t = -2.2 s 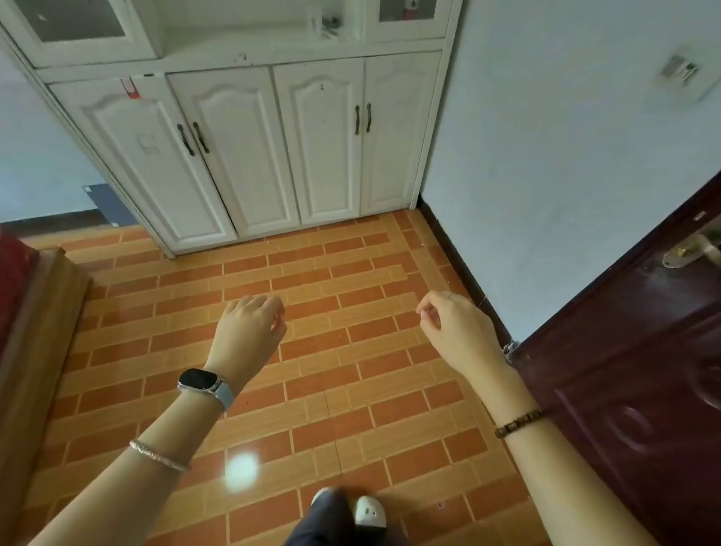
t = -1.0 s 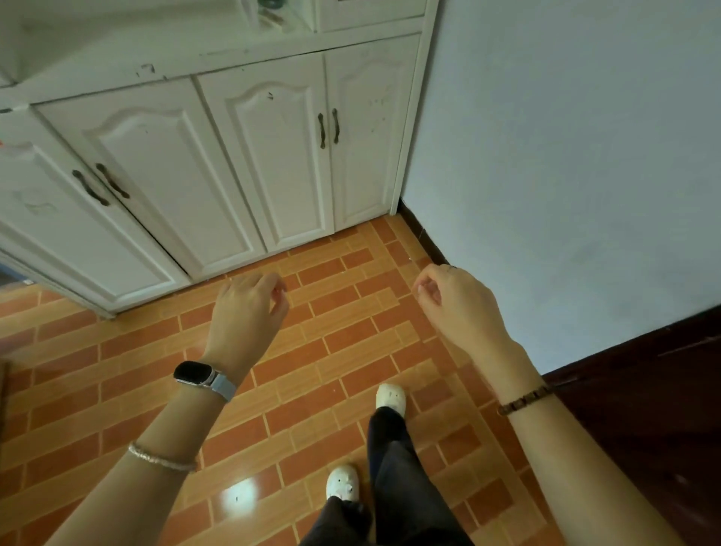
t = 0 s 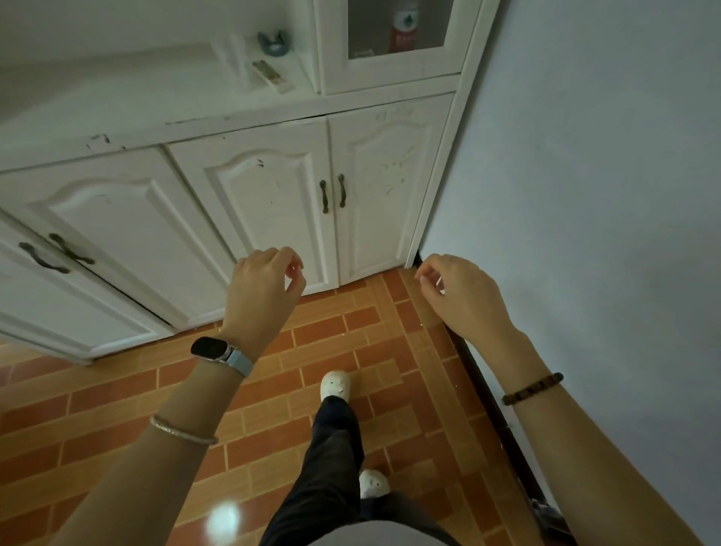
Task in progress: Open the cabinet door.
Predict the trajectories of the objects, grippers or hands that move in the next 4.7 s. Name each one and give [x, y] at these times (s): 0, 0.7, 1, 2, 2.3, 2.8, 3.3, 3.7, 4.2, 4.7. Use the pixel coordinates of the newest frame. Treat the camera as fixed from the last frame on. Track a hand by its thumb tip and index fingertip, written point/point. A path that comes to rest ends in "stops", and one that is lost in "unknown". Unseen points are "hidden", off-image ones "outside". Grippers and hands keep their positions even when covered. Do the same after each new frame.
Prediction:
white glass-paneled cabinet door: [397, 34] [397, 34] [397, 34] [397, 34] outside outside outside outside outside outside
left hand: [294, 268]/[296, 269] [304, 107]/[307, 109] [315, 45]/[317, 49] outside outside outside outside outside outside outside
right hand: [425, 276]/[420, 277] [398, 138]/[396, 139] [410, 39]/[404, 40] outside outside outside outside outside outside outside

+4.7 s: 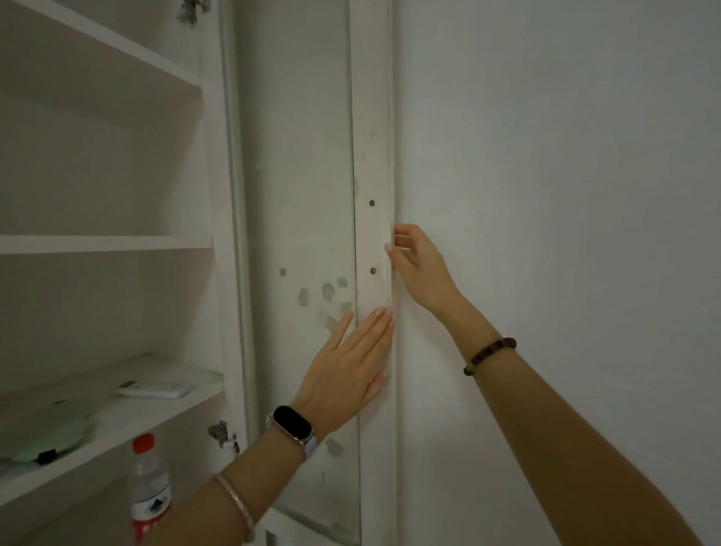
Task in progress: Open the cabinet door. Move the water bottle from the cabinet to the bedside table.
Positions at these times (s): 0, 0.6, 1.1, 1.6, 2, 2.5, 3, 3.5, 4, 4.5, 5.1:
white glass-paneled cabinet door: [313, 245] [311, 255] [312, 378] [312, 378] [312, 378] [312, 378] [312, 378] [312, 378] [312, 378] hidden hidden
clear water bottle with red cap and label: [150, 495] [150, 495] [150, 495] [150, 495] [150, 495] [142, 490] [145, 487] [143, 502] outside hidden hidden
left hand: [382, 365]/[387, 321] [375, 362]/[388, 322] [233, 427]/[236, 412] outside outside [131, 544]/[127, 518] outside/[133, 519] outside/[125, 539] outside unknown
right hand: [389, 244]/[387, 230] [386, 247]/[388, 230] [275, 366]/[276, 346] [203, 481]/[204, 465] [171, 497]/[180, 472] [125, 479]/[148, 451] [118, 492]/[147, 465] [114, 510]/[147, 479] outside unknown

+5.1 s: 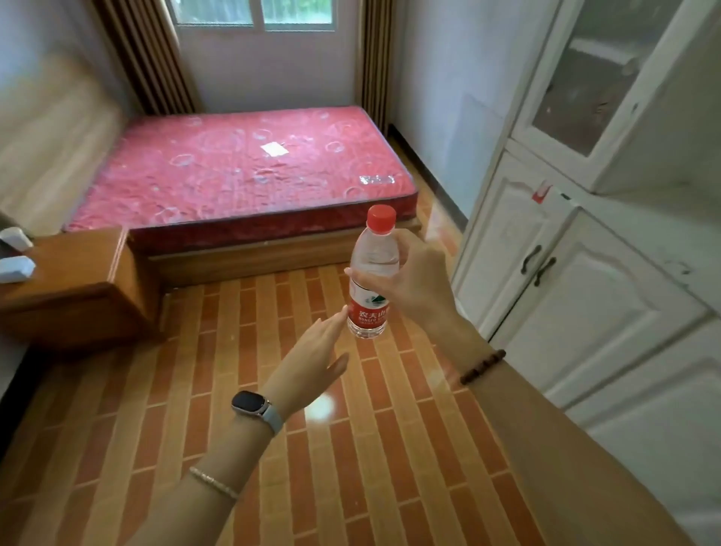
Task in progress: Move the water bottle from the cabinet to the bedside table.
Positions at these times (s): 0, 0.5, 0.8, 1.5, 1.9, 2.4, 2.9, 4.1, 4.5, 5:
clear water bottle with red cap and label: [373, 275] [156, 286] [101, 271] [41, 214] outside [2, 137] outside outside [7, 204] [12, 216]
left hand: [353, 352]/[349, 299] [171, 369]/[152, 325] [134, 347]/[106, 312] [75, 276]/[50, 250] [18, 220]/outside [30, 185]/[11, 167] [22, 174]/outside outside [22, 218]/[10, 214] [30, 227]/[19, 224]
right hand: [347, 270]/[375, 243] [116, 291]/[143, 252] [61, 273]/[83, 238] [3, 210]/[20, 189] outside outside outside outside outside/[1, 198] [1, 218]/[4, 209]

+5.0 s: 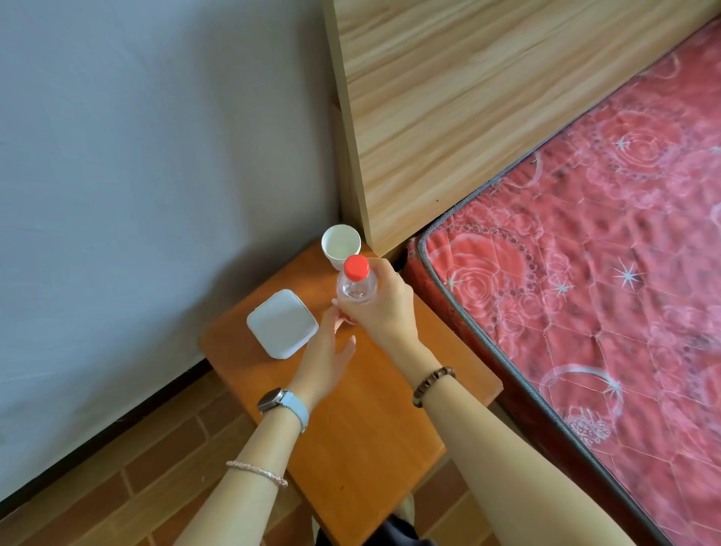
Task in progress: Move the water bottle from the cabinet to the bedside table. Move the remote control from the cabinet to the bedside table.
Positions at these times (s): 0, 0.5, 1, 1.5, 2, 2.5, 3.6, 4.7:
left hand: [356, 335]/[352, 303] [358, 338]/[349, 309] [321, 347]/[324, 308] [291, 442]/[304, 362] outside unknown
right hand: [333, 297]/[359, 265] [327, 308]/[357, 263] [429, 320]/[441, 283] [647, 512]/[636, 458] unknown

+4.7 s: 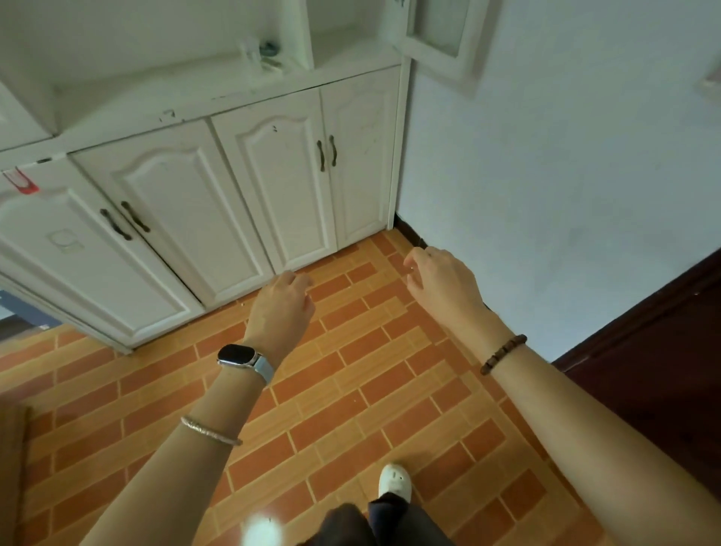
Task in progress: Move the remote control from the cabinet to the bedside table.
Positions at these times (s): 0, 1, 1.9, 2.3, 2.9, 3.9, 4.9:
left hand: [307, 294]/[309, 280] [330, 144]/[331, 138] [340, 64]/[342, 59] [344, 44]/[347, 38] outside outside outside
right hand: [411, 272]/[410, 262] [398, 139]/[396, 135] [392, 54]/[389, 51] [387, 41]/[385, 37] outside outside outside

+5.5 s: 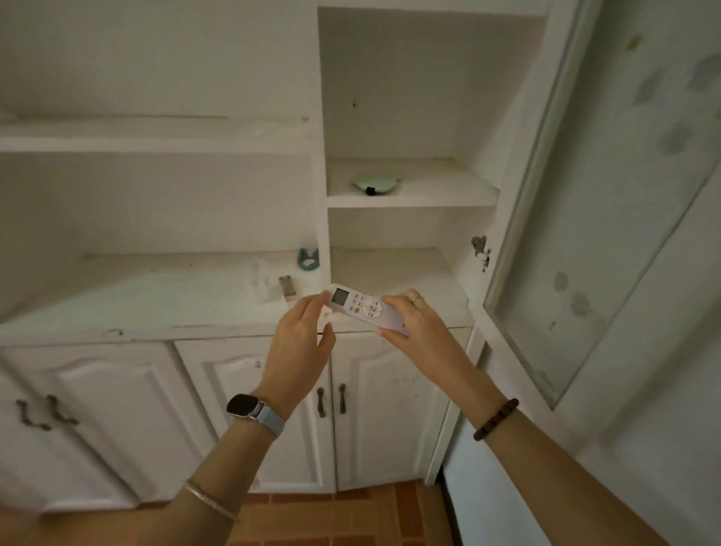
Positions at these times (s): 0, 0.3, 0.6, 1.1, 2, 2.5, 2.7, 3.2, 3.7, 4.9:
white remote control with display: [368, 308] [280, 380] [105, 537] hidden hidden hidden hidden hidden hidden hidden
left hand: [328, 326]/[328, 293] [230, 420]/[222, 378] outside unknown
right hand: [378, 329]/[382, 296] [295, 404]/[295, 363] outside/[122, 509] unknown

